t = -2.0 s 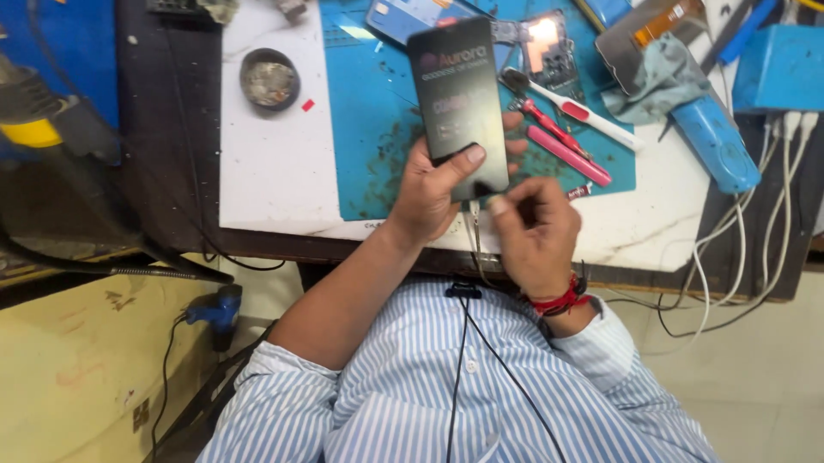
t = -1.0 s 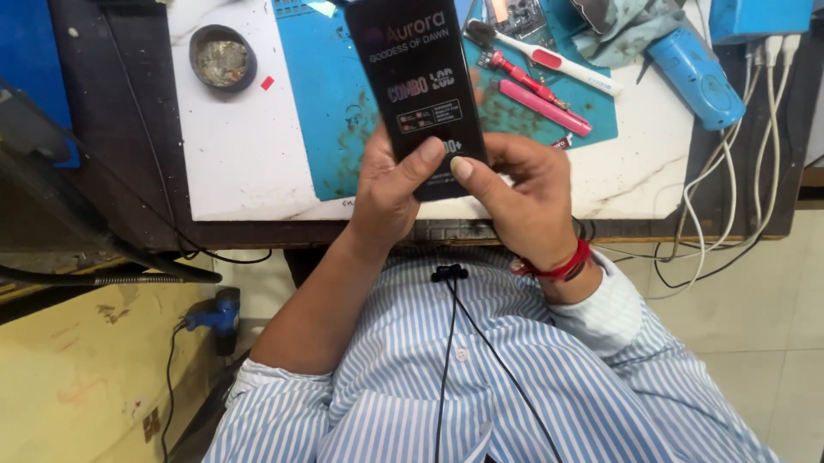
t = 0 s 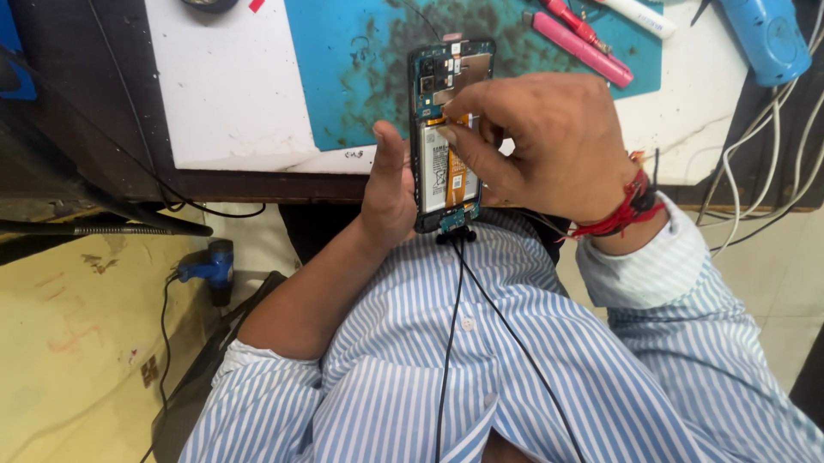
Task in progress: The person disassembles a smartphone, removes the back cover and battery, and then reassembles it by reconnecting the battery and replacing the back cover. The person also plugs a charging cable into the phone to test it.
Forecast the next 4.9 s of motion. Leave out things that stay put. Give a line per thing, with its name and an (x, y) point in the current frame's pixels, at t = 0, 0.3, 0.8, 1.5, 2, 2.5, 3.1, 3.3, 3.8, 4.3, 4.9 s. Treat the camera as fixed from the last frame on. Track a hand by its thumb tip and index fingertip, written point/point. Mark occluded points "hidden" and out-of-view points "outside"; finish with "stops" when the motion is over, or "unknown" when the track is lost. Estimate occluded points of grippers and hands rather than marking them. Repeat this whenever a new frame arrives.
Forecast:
smartphone body with exposed battery: (449, 135) (456, 137) (451, 135) (460, 142) (461, 140) (409, 98) (423, 104) (424, 104) (413, 100) (398, 95) (363, 85)
small teal charging circuit board: (457, 219) (457, 223) (457, 219) (459, 227) (462, 221) (455, 177) (452, 181) (451, 185) (444, 182) (476, 157) (480, 136)
left hand: (377, 129)/(471, 126) (384, 125)/(488, 126) (372, 122)/(482, 114) (389, 134)/(496, 124) (387, 120)/(499, 119) (308, 79)/(447, 43) (340, 73)/(451, 51) (341, 72)/(450, 49) (321, 75)/(446, 34) (305, 71)/(431, 41) (273, 67)/(382, 40)
right hand: (454, 133)/(465, 113) (464, 124)/(486, 117) (469, 119)/(485, 107) (476, 124)/(494, 117) (478, 117)/(494, 116) (484, 159)/(489, 153) (474, 180)/(472, 165) (478, 175)/(472, 163) (463, 192)/(460, 175) (495, 151)/(498, 150) (499, 117)/(488, 113)

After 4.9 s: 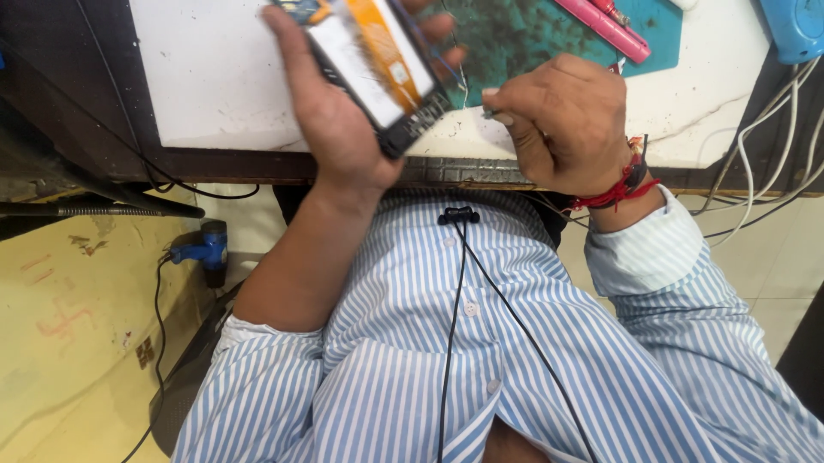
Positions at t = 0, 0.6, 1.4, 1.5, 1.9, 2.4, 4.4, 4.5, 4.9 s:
smartphone body with exposed battery: (364, 54) (362, 45) (441, 46) (464, 45) (445, 56) hidden (409, 43) stops
Aurora replacement screen with green backing: hidden (355, 65) (301, 51) (292, 51) (155, 65) (376, 48) hidden hidden hidden
black display panel with gray back and orange flex cable: hidden hidden hidden hidden hidden hidden outside outside (602, 13)
small teal charging circuit board: (491, 111) hidden hidden hidden hidden outside stops
left hand: (266, 32)/(385, 4) (262, 57)/(368, 7) (222, 59)/outside (207, 60)/outside (56, 111)/outside (292, 48)/outside (480, 38)/(516, 16) (482, 45)/(515, 39) (539, 153)/(531, 55)
right hand: (510, 91)/(500, 86) (393, 137)/(430, 27) (454, 131)/(580, 5) (469, 128)/outside (474, 115)/(511, 33) (489, 97)/(463, 51) unknown

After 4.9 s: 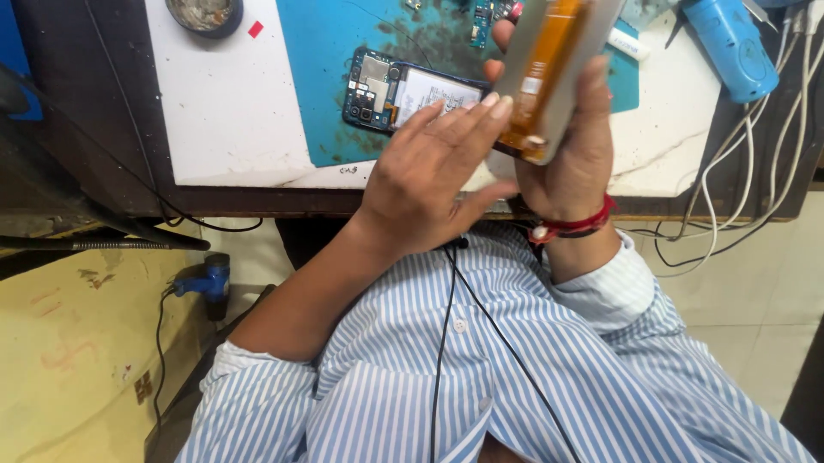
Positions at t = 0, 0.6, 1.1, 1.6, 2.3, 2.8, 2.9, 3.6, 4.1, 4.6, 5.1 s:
smartphone body with exposed battery: (418, 98) (415, 94) (391, 86) (470, 101) (430, 66) (359, 79) (358, 79) (359, 86) (357, 93) (376, 103) (393, 133)
black display panel with gray back and orange flex cable: (554, 67) (581, 45) (586, 39) (592, 58) (602, 58) (510, 116) (505, 118) (507, 111) (503, 115) (571, 126) (554, 166)
left hand: (509, 183)/(494, 101) (386, 136)/(376, 35) (374, 145)/(330, 36) (524, 183)/(511, 5) outside/(444, 1) (209, 52)/(352, 16) (207, 61)/(352, 23) (225, 105)/(367, 46) (228, 120)/(373, 58) (261, 144)/(369, 52) (334, 215)/(426, 64)
right hand: (603, 67)/(539, 26) (674, 26)/(559, 11) (668, 39)/(566, 21) (659, 65)/(575, 40) (572, 125)/(601, 38) (489, 185)/(543, 99) (485, 186)/(541, 100) (481, 182)/(542, 93) (479, 183)/(543, 94) (489, 207)/(571, 85) (479, 234)/(532, 98)

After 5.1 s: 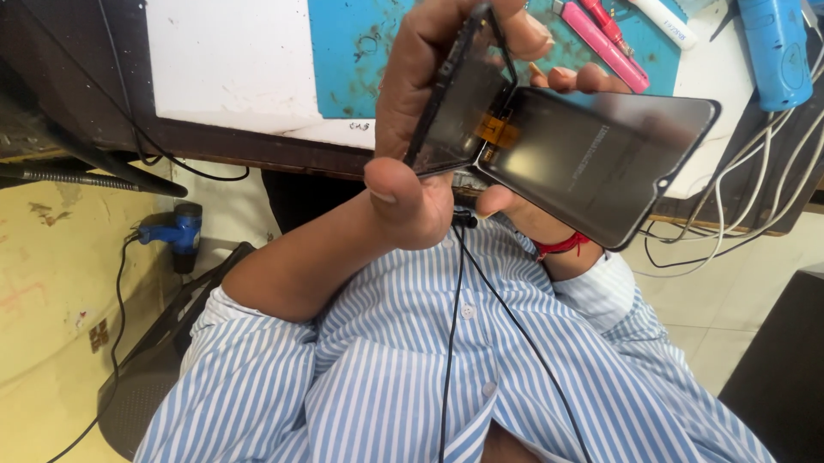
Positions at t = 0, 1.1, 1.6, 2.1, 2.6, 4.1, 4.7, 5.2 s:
smartphone body with exposed battery: (461, 96) (489, 131) (474, 91) (479, 89) (493, 124) (431, 79) (484, 68) (457, 113)
black display panel with gray back and orange flex cable: (595, 161) (546, 145) (540, 139) (599, 164) (557, 132) (431, 79) (476, 71) hidden
left hand: (381, 185)/(503, 20) (427, 232)/(541, 44) (430, 191)/(502, 23) (444, 187)/(493, 29) (456, 214)/(523, 32) (396, 18)/outside (418, 28)/outside (486, 128)/(500, 51)
right hand: (502, 223)/(579, 84) (463, 198)/(543, 113) (456, 200)/(555, 129) (495, 230)/(573, 87) (516, 199)/(552, 118) (518, 152)/(486, 160) (507, 156)/(512, 142) (527, 137)/(567, 75)

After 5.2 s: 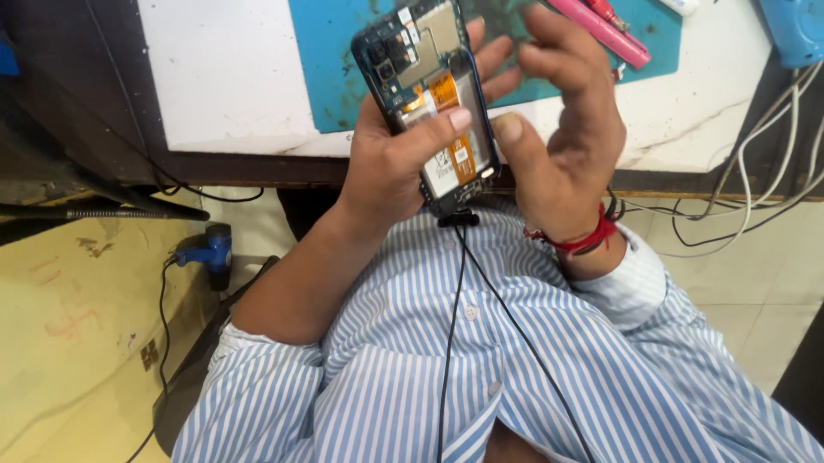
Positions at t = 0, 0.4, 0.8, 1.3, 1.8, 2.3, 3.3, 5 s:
smartphone body with exposed battery: (429, 109) (453, 122) (453, 121) (455, 125) (447, 132) (455, 132) (396, 87) (318, 71)
left hand: (458, 120)/(464, 41) (478, 142)/(484, 111) (482, 136)/(488, 116) (488, 145)/(496, 118) (480, 144)/(495, 81) (482, 145)/(491, 129) (379, 36)/(422, 1) (201, 83)/(312, 14)
right hand: (497, 124)/(530, 56) (470, 97)/(500, 22) (465, 93)/(498, 22) (466, 96)/(486, 30) (477, 86)/(493, 29) (451, 104)/(506, 21) (486, 132)/(464, 138) outside/(521, 18)

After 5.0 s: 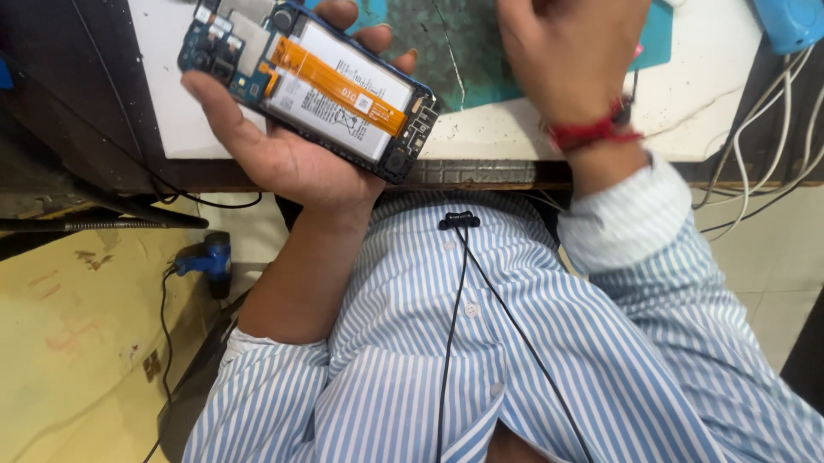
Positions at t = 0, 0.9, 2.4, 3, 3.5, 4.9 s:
smartphone body with exposed battery: (309, 80) (302, 105) (320, 80) (326, 80) (328, 82) (363, 57)
small teal charging circuit board: hidden (427, 104) (430, 131) (434, 138) (439, 141) hidden
left hand: (192, 99)/(299, 22) (227, 193)/(262, 20) (189, 82)/(307, 26) (205, 74)/(315, 29) (213, 70)/(309, 17) (431, 86)/(435, 70)
right hand: outside/(517, 11) (443, 108)/(450, 88) (443, 129)/(439, 81) (458, 129)/(444, 96) (454, 115)/(448, 101) (522, 193)/(525, 176)

